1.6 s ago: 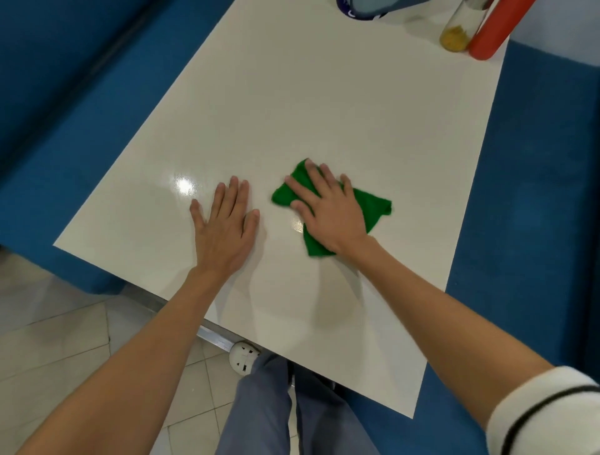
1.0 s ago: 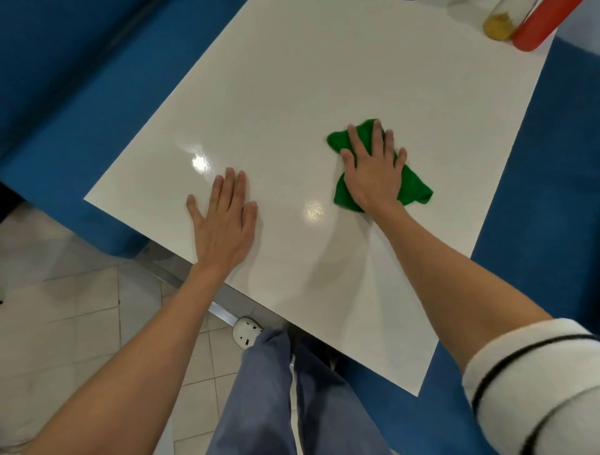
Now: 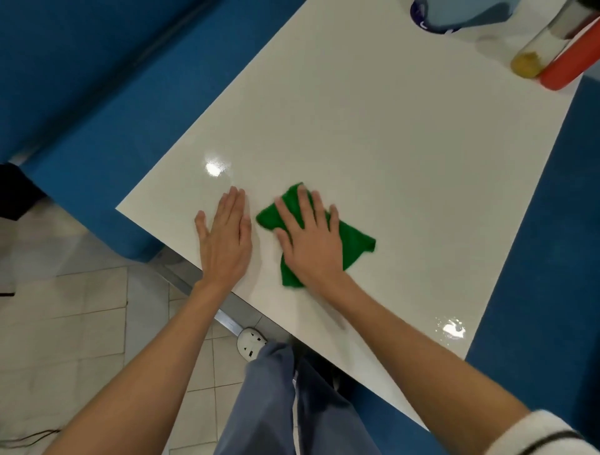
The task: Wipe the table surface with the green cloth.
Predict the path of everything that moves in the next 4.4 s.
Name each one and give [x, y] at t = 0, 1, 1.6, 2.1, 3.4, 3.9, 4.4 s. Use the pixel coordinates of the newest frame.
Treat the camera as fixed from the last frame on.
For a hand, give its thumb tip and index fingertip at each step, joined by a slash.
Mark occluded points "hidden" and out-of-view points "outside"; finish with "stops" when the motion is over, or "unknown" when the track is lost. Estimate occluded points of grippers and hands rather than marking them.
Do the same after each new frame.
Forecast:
green cloth: [311, 235] [255, 220] [296, 218] [417, 203] [406, 314] [439, 279] [460, 258]
left hand: [241, 215]/[238, 191] [192, 192]/[179, 174] [197, 197]/[177, 175] [319, 257]/[307, 227] [315, 253]/[307, 223] stops
right hand: [280, 227]/[284, 201] [221, 221]/[216, 198] [263, 213]/[269, 187] [390, 198]/[387, 170] [399, 330]/[373, 299] [416, 281]/[416, 250] [457, 262]/[451, 232]

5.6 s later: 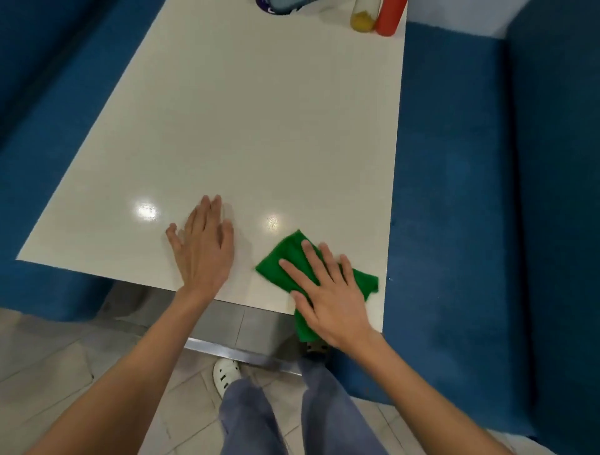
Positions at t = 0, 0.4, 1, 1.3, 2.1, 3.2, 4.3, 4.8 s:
green cloth: [311, 280] [324, 247] [341, 286] [246, 261] [361, 278] [160, 283] [111, 251] [125, 206]
left hand: [224, 222]/[216, 201] [137, 208]/[130, 183] [131, 217]/[127, 192] [131, 216]/[125, 192] [133, 216]/[127, 191] [99, 212]/[90, 186] [7, 206]/[16, 187] [61, 167]/[69, 145]
right hand: [297, 290]/[289, 260] [304, 235]/[333, 220] [321, 271]/[344, 248] [219, 243]/[251, 230] [356, 243]/[393, 240] [130, 275]/[144, 244] [83, 240]/[78, 211] [132, 165]/[135, 146]

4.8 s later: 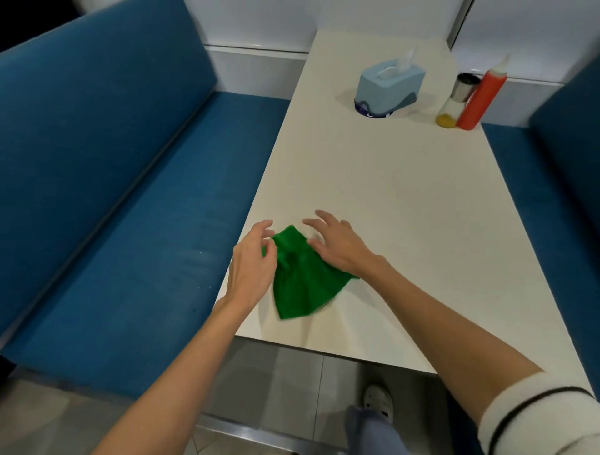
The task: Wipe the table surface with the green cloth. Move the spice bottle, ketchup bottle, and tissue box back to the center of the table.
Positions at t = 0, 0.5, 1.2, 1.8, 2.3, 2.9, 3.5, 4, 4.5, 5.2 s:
green cloth: [305, 274] [320, 266] hidden hidden hidden hidden hidden hidden hidden hidden
glass spice bottle with dark cap: [457, 101] [457, 101] [457, 101] [456, 99] [424, 95] [374, 106] [374, 114] stops
red ketchup squeeze bottle: [482, 98] [482, 98] [482, 98] [482, 98] [456, 93] [404, 102] [401, 112] stops
left hand: [267, 240]/[271, 221] [411, 156]/[416, 152] [465, 104]/[442, 85] [470, 103]/[457, 90] [439, 98]/[428, 78] [388, 109]/[378, 88] [387, 123]/[371, 99] [360, 75]/[358, 77] [381, 74]/[372, 88] [359, 92]/[365, 93]
right hand: [309, 237]/[303, 221] [470, 165]/[457, 168] [488, 111]/[502, 98] [472, 101]/[487, 96] [451, 98]/[460, 88] [399, 107]/[406, 97] [395, 118]/[405, 105] [440, 67]/[444, 61] [420, 71]/[420, 76] [410, 92]/[425, 99]

